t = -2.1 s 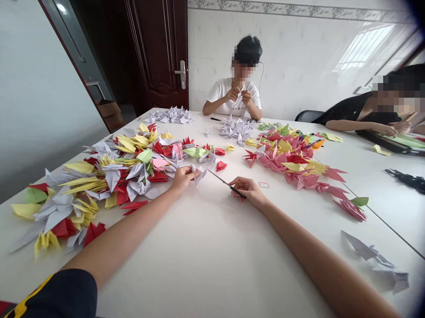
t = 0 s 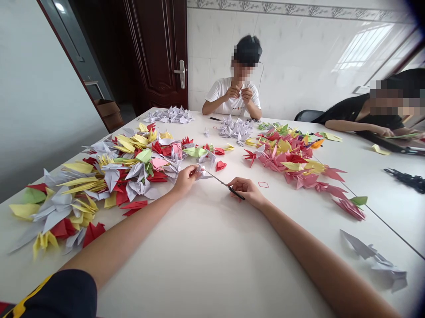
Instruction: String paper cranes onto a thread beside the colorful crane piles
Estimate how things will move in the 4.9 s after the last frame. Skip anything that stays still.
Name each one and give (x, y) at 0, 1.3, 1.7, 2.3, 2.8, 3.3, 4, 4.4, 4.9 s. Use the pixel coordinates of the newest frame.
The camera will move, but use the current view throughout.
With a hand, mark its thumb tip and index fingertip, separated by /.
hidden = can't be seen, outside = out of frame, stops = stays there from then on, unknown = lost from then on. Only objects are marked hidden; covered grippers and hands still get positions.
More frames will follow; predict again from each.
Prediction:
left hand: (202, 172)/(203, 171) (204, 173)/(202, 175) (203, 174)/(200, 175) (202, 171)/(200, 173) (201, 171)/(195, 176) (202, 172)/(198, 176) (203, 173)/(199, 177) stops

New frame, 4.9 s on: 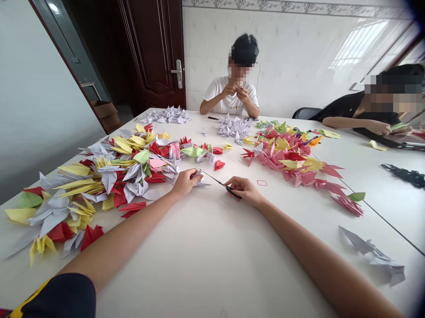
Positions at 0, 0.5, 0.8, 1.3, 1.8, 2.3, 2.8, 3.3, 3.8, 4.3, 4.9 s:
white paper crane: (200, 180) (200, 181) (200, 181) (201, 180) (199, 175) (199, 174) (199, 172) stops

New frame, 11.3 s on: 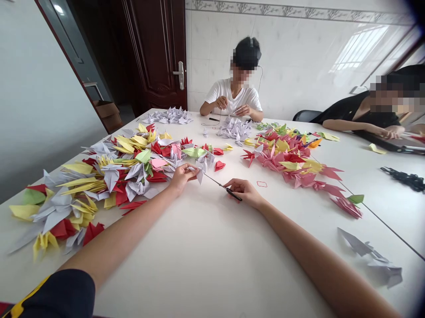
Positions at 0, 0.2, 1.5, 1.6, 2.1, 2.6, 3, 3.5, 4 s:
black-handled scissors: (224, 187) (223, 187) (235, 173) (253, 168) (234, 174) stops
white paper crane: (198, 173) (197, 173) (225, 149) (252, 144) (270, 152) stops
white paper crane: hidden hidden hidden hidden hidden hidden (179, 163) (210, 183) (209, 188)
left hand: (201, 170)/(195, 170) (200, 169)/(194, 169) (198, 165)/(195, 166) (199, 166)/(195, 166) (199, 174)/(204, 174) (177, 165)/(177, 158) (176, 159)/(180, 157) (206, 180)/(214, 182) (205, 187)/(213, 181)
right hand: (226, 195)/(224, 189) (226, 194)/(222, 188) (236, 178)/(236, 173) (250, 168)/(252, 169) (232, 178)/(237, 177) stops

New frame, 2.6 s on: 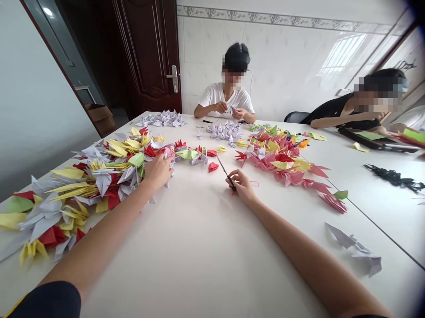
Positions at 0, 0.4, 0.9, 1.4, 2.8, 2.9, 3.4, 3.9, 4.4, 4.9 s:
black-handled scissors: (227, 175) (227, 174) (228, 174) (228, 175) (223, 182) stops
white paper crane: hidden (173, 165) (203, 185) (202, 190) (204, 181) (205, 180) (204, 184) (203, 183) (201, 179) (197, 180)
left hand: (170, 167)/(171, 160) (169, 162)/(174, 160) (199, 182)/(207, 183) (199, 189)/(206, 183) (198, 187)/(207, 187) (199, 189)/(207, 187) (203, 183)/(204, 189) (204, 189)/(204, 187) (202, 182)/(199, 182) (198, 180)/(195, 180)
right hand: (224, 179)/(229, 178) (225, 179)/(229, 178) (227, 176)/(231, 177) (226, 178)/(230, 178) (224, 187)/(224, 183) stops

